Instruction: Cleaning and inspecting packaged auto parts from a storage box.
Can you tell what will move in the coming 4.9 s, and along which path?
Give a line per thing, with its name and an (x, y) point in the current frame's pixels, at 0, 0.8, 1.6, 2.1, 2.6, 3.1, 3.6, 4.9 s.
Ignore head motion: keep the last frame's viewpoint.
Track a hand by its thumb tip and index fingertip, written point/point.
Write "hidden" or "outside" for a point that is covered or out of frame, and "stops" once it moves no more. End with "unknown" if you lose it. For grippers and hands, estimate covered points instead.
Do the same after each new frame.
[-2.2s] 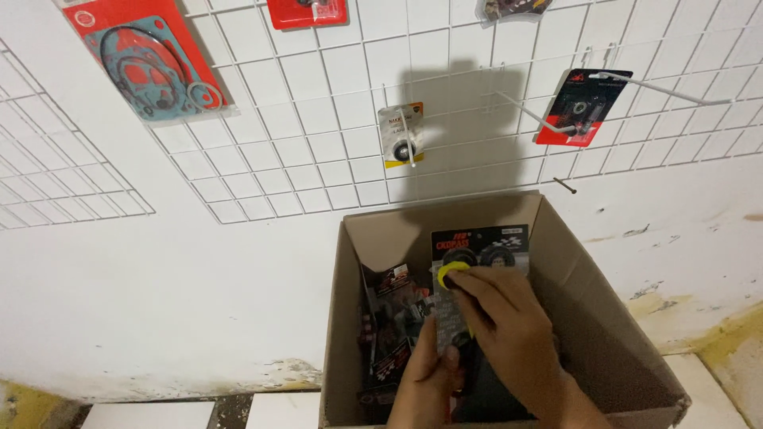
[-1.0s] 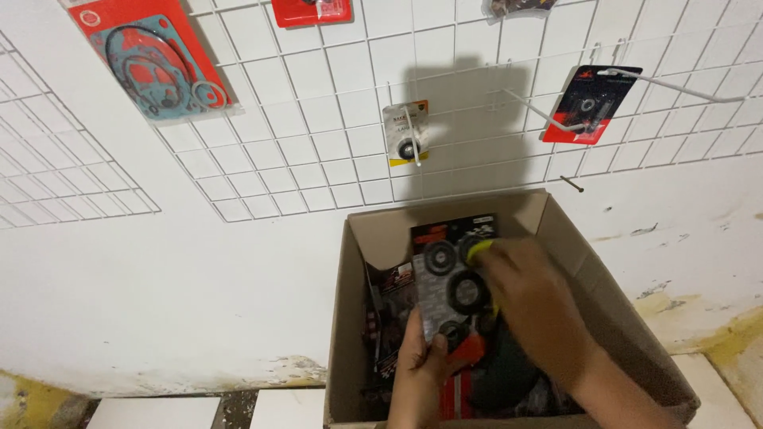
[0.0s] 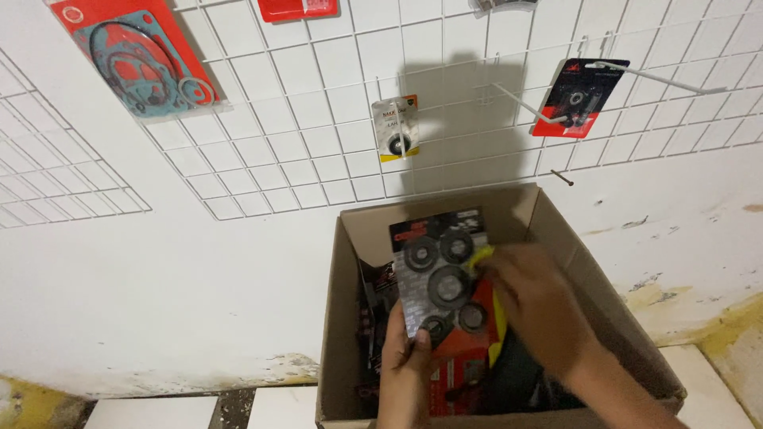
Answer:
carded pack of black ring seals: (445, 281) (431, 274) (437, 279) (438, 276) (453, 281) (445, 277) (439, 277) (447, 273)
yellow and dark green cloth: (503, 334) (500, 338) (440, 326) (460, 334) (484, 341) (439, 321) (480, 344) (446, 355)
left hand: (426, 336)/(416, 294) (418, 323)/(404, 289) (419, 330)/(414, 293) (424, 329)/(418, 293) (433, 334)/(424, 293) (423, 327)/(416, 292) (416, 321)/(409, 292) (421, 326)/(412, 292)
right hand: (494, 285)/(483, 269) (498, 321)/(494, 301) (447, 353)/(436, 327) (459, 310)/(444, 288) (479, 305)/(461, 292) (455, 344)/(438, 322) (484, 345)/(468, 312) (431, 319)/(410, 295)

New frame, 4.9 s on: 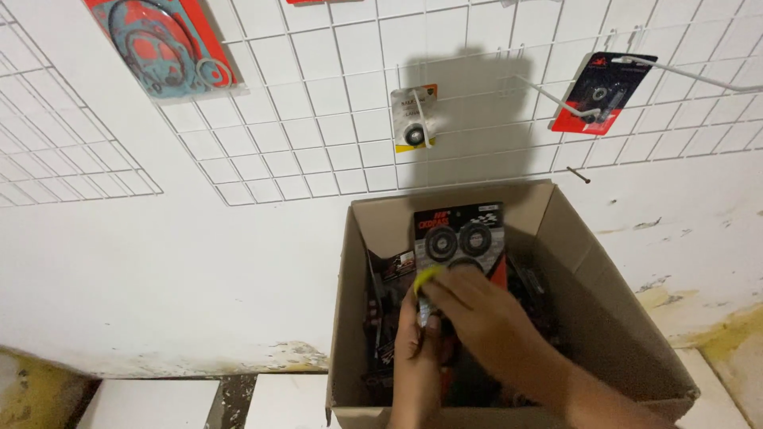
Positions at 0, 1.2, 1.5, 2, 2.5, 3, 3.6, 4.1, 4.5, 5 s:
carded pack of black ring seals: (460, 265) (438, 268) (453, 272) (429, 264) (438, 266) (445, 268) (444, 267) (445, 269) (460, 261) (461, 260)
yellow and dark green cloth: (460, 346) (497, 333) (514, 334) (471, 318) (484, 305) (485, 344) (476, 347) (475, 345) (463, 341) (465, 331)
left hand: (434, 317)/(423, 283) (422, 315)/(407, 279) (429, 317)/(417, 280) (414, 311)/(398, 277) (420, 314)/(403, 278) (426, 316)/(409, 279) (426, 314)/(413, 275) (430, 314)/(414, 280) (434, 318)/(424, 284) (439, 323)/(426, 282)
right hand: (444, 309)/(423, 285) (489, 295)/(468, 272) (493, 273)/(479, 254) (481, 344)/(464, 317) (493, 320)/(477, 294) (484, 333)/(468, 317) (472, 311)/(453, 305) (457, 292)/(449, 271) (444, 302)/(425, 279) (442, 291)/(424, 262)

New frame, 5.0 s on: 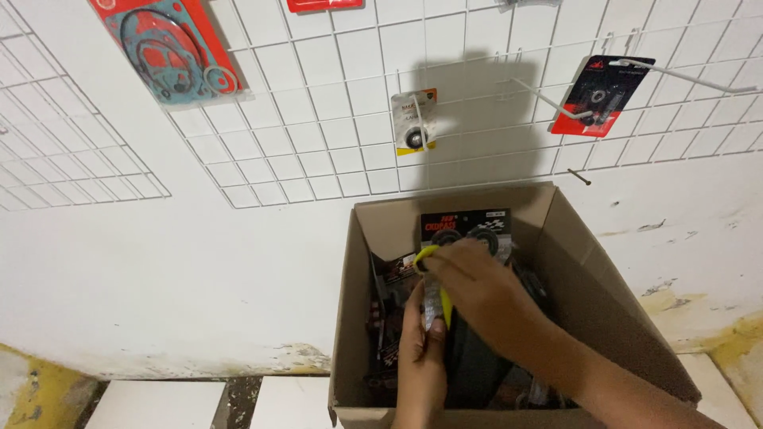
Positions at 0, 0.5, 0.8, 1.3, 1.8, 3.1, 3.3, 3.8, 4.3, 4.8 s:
carded pack of black ring seals: (463, 262) (441, 267) (453, 271) (451, 265) (450, 268) (438, 265) (445, 264) (459, 264) (466, 264) (460, 278)
yellow and dark green cloth: (465, 331) (469, 304) (494, 297) (506, 313) (503, 327) (458, 355) (466, 343) (471, 328) (475, 328) (495, 322)
left hand: (440, 324)/(427, 283) (434, 321)/(421, 282) (431, 312)/(417, 281) (427, 310)/(411, 276) (428, 310)/(412, 279) (426, 323)/(429, 287) (439, 328)/(439, 289) (451, 332)/(450, 290) (446, 331)/(435, 298) (449, 334)/(445, 298)
right hand: (442, 291)/(425, 262) (452, 234)/(443, 213) (466, 228)/(461, 208) (493, 268)/(483, 251) (489, 278)/(479, 264) (467, 354)/(448, 332) (474, 322)/(464, 301) (454, 276)/(435, 256) (466, 293)/(443, 267) (480, 280)/(463, 258)

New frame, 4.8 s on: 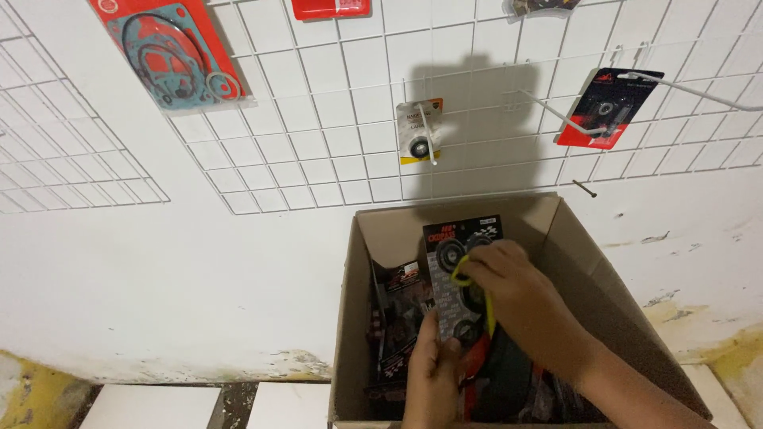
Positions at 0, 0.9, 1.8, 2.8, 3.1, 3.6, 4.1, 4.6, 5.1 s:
carded pack of black ring seals: (461, 288) (476, 290) (467, 282) (469, 273) (466, 292) (480, 280) (485, 285) (477, 305) (474, 281)
yellow and dark green cloth: (498, 336) (537, 318) (497, 336) (490, 362) (505, 337) (487, 361) (494, 370) (507, 321) (513, 339)
left hand: (451, 346)/(446, 309) (451, 348)/(448, 306) (444, 340)/(437, 294) (456, 320)/(455, 257) (468, 316)/(463, 268) (463, 313)/(466, 271) (460, 318)/(465, 263) (461, 321)/(477, 267) (461, 297)/(465, 273)
right hand: (482, 292)/(465, 270) (525, 253)/(510, 234) (514, 258)/(507, 236) (469, 315)/(459, 286) (485, 285)/(470, 267) (467, 319)/(450, 301) (465, 330)/(444, 310) (496, 271)/(492, 248) (486, 276)/(471, 259)

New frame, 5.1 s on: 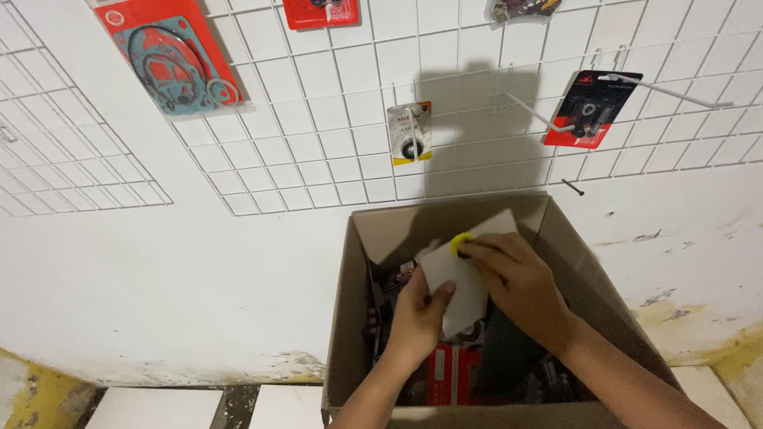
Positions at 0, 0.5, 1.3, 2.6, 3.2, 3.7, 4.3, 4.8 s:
carded pack of black ring seals: (465, 274) (469, 272) (462, 264) (475, 285) (469, 293) (462, 289) (454, 283) (452, 262)
yellow and dark green cloth: (501, 328) (500, 315) (494, 307) (502, 337) (486, 294) (502, 336) (496, 334) (473, 353)
left hand: (452, 289)/(457, 267) (462, 297)/(456, 245) (446, 292)/(439, 244) (450, 305)/(453, 262) (460, 300)/(463, 280) (456, 296)/(457, 278) (445, 287)/(444, 264) (430, 278)/(434, 259)
right hand: (476, 269)/(461, 253) (488, 259)/(481, 240) (484, 250)/(480, 233) (467, 283)/(455, 267) (463, 296)/(450, 280) (472, 279)/(459, 263) (478, 277)/(469, 263) (460, 314)/(445, 300)

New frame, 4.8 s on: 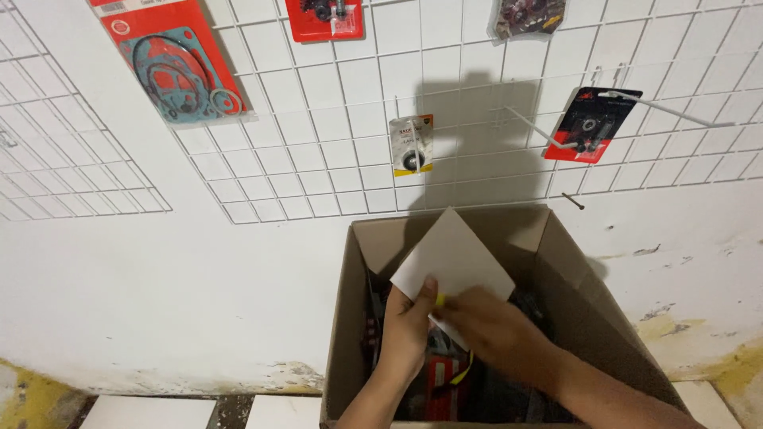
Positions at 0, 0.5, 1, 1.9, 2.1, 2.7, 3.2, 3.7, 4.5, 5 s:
carded pack of black ring seals: (453, 268) (448, 265) (443, 264) (425, 259) (421, 265) (414, 254) (428, 254) (453, 279) (461, 241) (466, 261)
yellow and dark green cloth: (475, 360) (475, 358) (492, 317) (475, 353) (490, 319) (486, 343) (479, 348) (496, 329) (504, 298) (491, 320)
left hand: (431, 284)/(435, 265) (422, 281)/(426, 263) (451, 295)/(445, 271) (430, 287)/(427, 268) (434, 290)/(433, 279) (433, 298)/(401, 253) (440, 306)/(414, 257) (454, 321)/(443, 270) (448, 264)/(429, 237) (449, 272)/(446, 246)
right hand: (461, 320)/(446, 306) (456, 324)/(440, 310) (490, 263)/(491, 244) (460, 327)/(444, 308) (490, 266)/(485, 245) (472, 295)/(463, 276) (469, 313)/(453, 292) (477, 281)/(466, 267) (505, 243)/(509, 222) (491, 264)/(487, 243)

